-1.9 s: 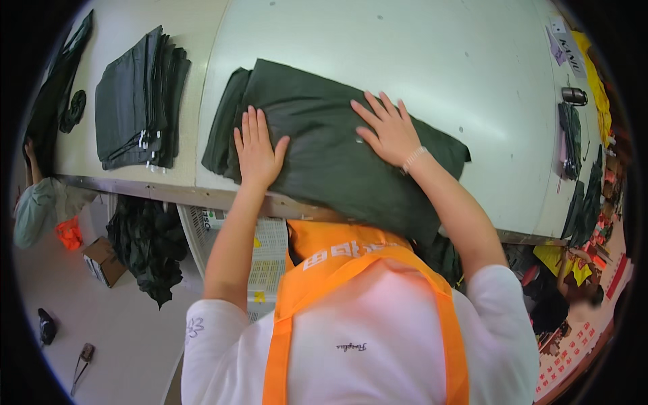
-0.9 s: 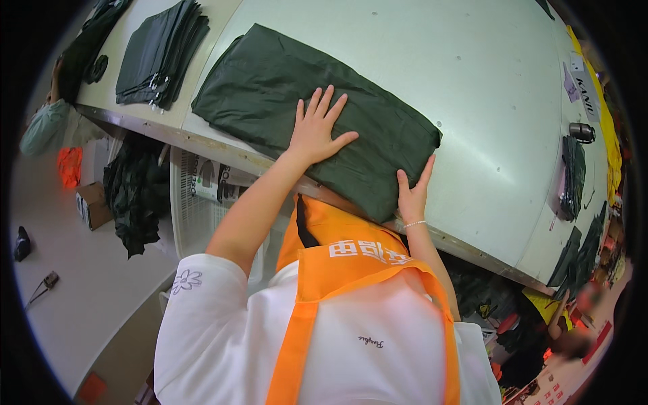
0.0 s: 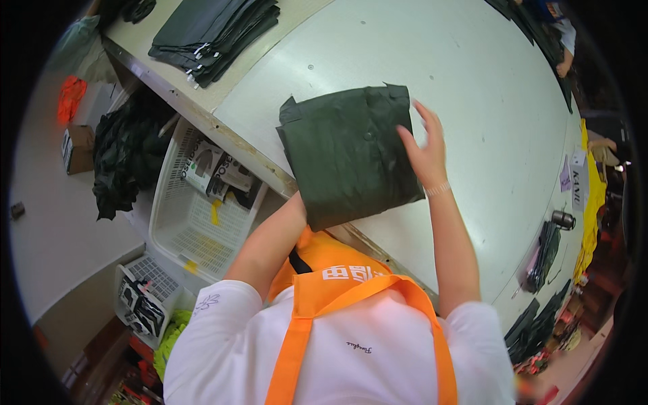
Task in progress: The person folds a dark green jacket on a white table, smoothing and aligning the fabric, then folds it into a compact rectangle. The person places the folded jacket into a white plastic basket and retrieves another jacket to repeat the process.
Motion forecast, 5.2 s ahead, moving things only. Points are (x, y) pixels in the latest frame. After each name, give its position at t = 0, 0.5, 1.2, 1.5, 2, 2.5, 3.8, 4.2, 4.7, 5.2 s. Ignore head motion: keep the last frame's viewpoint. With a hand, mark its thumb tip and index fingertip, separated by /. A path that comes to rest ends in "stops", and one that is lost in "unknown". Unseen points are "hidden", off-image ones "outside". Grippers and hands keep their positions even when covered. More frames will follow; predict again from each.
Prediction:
dark green jacket: (349, 155) (364, 172) (359, 175) (359, 174) (362, 174) (375, 156) (381, 173) (369, 190) (370, 187) (350, 87)
left hand: (342, 142)/(368, 143) (322, 162)/(336, 170) (328, 184)/(322, 187) (326, 186)/(321, 187) (326, 117)/(298, 112) (356, 89)/(351, 85) (358, 170)/(343, 127) (342, 201)/(318, 182) (338, 210)/(308, 186) (359, 162)/(358, 139)
right hand: (395, 129)/(406, 105) (407, 183)/(409, 187) (339, 89)/(345, 94) (394, 153)/(395, 163) (422, 124)/(408, 129) (441, 132)/(431, 131) (407, 185)/(438, 174) (393, 208)/(423, 197) (387, 211)/(417, 190) (327, 128)/(360, 107)

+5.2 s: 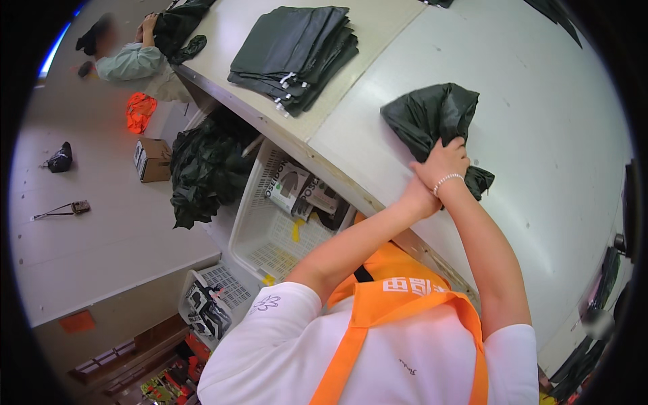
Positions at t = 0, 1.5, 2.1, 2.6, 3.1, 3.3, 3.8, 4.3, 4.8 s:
dark green jacket: (435, 124) (439, 248) (468, 212) (478, 257) (500, 256) (466, 255) (479, 229) (458, 195) (451, 193)
dark green pouch with printed white front: (281, 46) (476, 168) (487, 159) (480, 181) (468, 189) (506, 182) (525, 177) (492, 152) (487, 146)
left hand: (448, 198)/(446, 176) (448, 192)/(450, 189) (424, 187)/(422, 191) (444, 271)/(441, 266) (497, 241)/(494, 238) (485, 248)/(501, 241) (449, 222)/(466, 206) (453, 213)/(453, 200) (447, 212)/(442, 196)
right hand: (417, 165)/(446, 143) (457, 290)/(459, 257) (473, 235)/(482, 220) (483, 229)/(487, 224) (464, 230)/(468, 214) (478, 220)/(482, 209) (511, 195)/(515, 186) (494, 197)/(493, 173) (478, 180)/(478, 178)

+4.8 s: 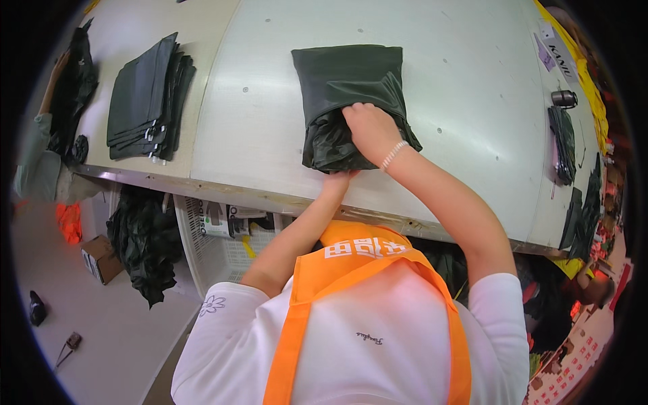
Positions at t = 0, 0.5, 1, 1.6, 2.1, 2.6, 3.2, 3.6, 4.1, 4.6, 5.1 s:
dark green jacket: (339, 145) (364, 146) (352, 149) (358, 143) (412, 132) (432, 143) (428, 152) (422, 140) (413, 124) (443, 144) (434, 136)
dark green pouch with printed white front: (349, 81) (360, 80) (357, 85) (359, 88) (389, 94) (399, 99) (389, 111) (385, 119) (392, 126) (410, 139) (398, 138)
left hand: (350, 162)/(340, 149) (352, 155)/(347, 146) (351, 167)/(343, 152) (342, 162)/(346, 155) (399, 161)/(429, 133) (406, 145)/(441, 130) (405, 152)/(425, 148) (407, 163)/(417, 160) (420, 145)/(428, 138) (415, 194)/(432, 182) (412, 195)/(432, 171)
right hand: (352, 119)/(352, 117) (364, 106)/(371, 107) (340, 85)/(345, 72) (363, 201)/(358, 191) (389, 160)/(380, 160) (412, 166)/(411, 171) (418, 173)/(424, 170) (422, 183)/(429, 178) (396, 199)/(396, 195) (424, 202)/(424, 199) (428, 201)/(427, 200)

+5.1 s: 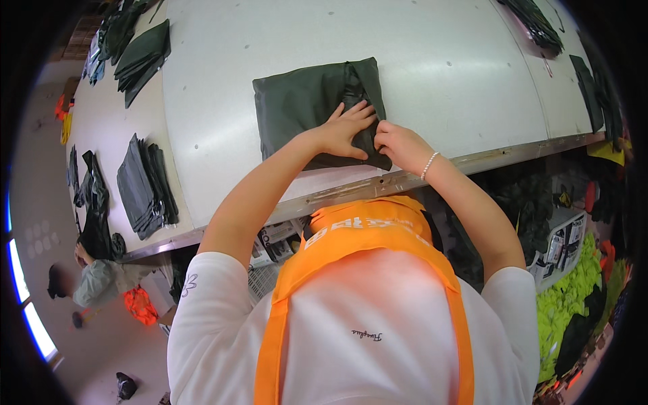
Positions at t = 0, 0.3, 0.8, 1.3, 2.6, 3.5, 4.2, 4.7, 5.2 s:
dark green pouch with printed white front: (316, 111) (316, 115) (320, 147) (331, 153) (345, 151) (342, 172) (269, 230) (269, 230) hidden
dark green jacket: hidden hidden hidden hidden hidden hidden hidden (496, 244) (511, 228)
left hand: (366, 153)/(375, 119) (368, 146)/(372, 116) (371, 154)/(366, 123) (344, 126)/(340, 106) (331, 86)/(327, 91) (307, 241)/(284, 247) (315, 264)/(310, 263) (384, 200)/(386, 182) (502, 155)/(502, 129)
right hand: (384, 150)/(382, 150) (383, 165)/(377, 163) (387, 162)/(386, 148) (352, 123)/(351, 119) (389, 191)/(387, 187) (345, 169)/(355, 153) (299, 239)/(297, 224) (426, 228)/(426, 228) (490, 216)/(490, 210)

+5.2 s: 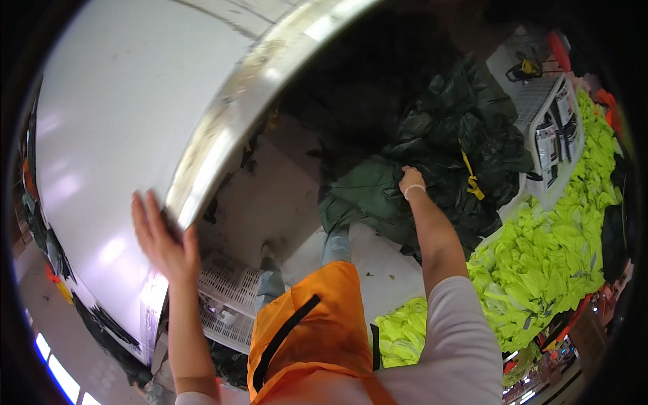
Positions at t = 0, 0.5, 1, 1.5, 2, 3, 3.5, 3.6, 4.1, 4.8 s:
dark green jacket: (430, 197) (440, 199) (473, 242) (459, 227) (447, 223) (517, 370) (538, 241) (534, 225) (489, 157) (543, 242)
left hand: (189, 219)/(149, 191) (189, 227)/(148, 194) (193, 220)/(153, 194) (182, 220)/(149, 196) (163, 222)/(133, 193) (495, 248)/(517, 257) (498, 47)/(464, 45) (397, 96)/(379, 76) (295, 274)/(294, 268) (452, 227)/(443, 213)
right hand: (402, 178)/(402, 168) (443, 180)/(446, 176) (492, 222)/(491, 217) (425, 235)/(418, 243) (413, 223)/(411, 243) (503, 394)/(515, 376) (588, 197)/(552, 185) (518, 177)/(500, 182) (507, 197)/(519, 217) (411, 274)/(409, 258)

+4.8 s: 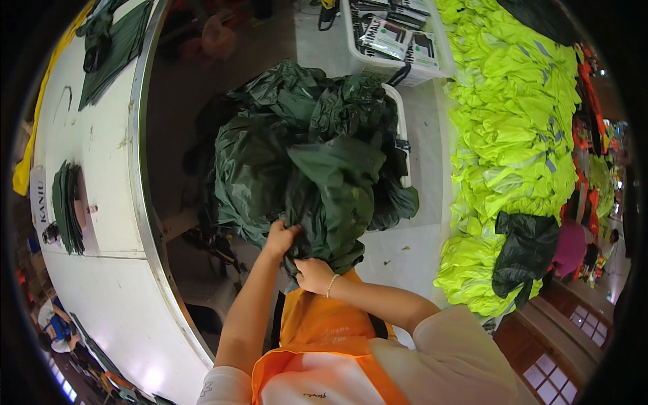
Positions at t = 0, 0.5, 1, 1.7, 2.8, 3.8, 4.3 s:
dark green jacket: (309, 192) (309, 191) (219, 242) (316, 251) outside outside outside
left hand: (301, 226)/(296, 220) (238, 201)/(238, 192) (121, 379)/(116, 350) (279, 356)/(277, 346) outside/(269, 390) outside outside
right hand: (299, 275)/(296, 265) (286, 261)/(287, 245) (312, 263)/(313, 270) (371, 114)/(373, 110) outside outside outside

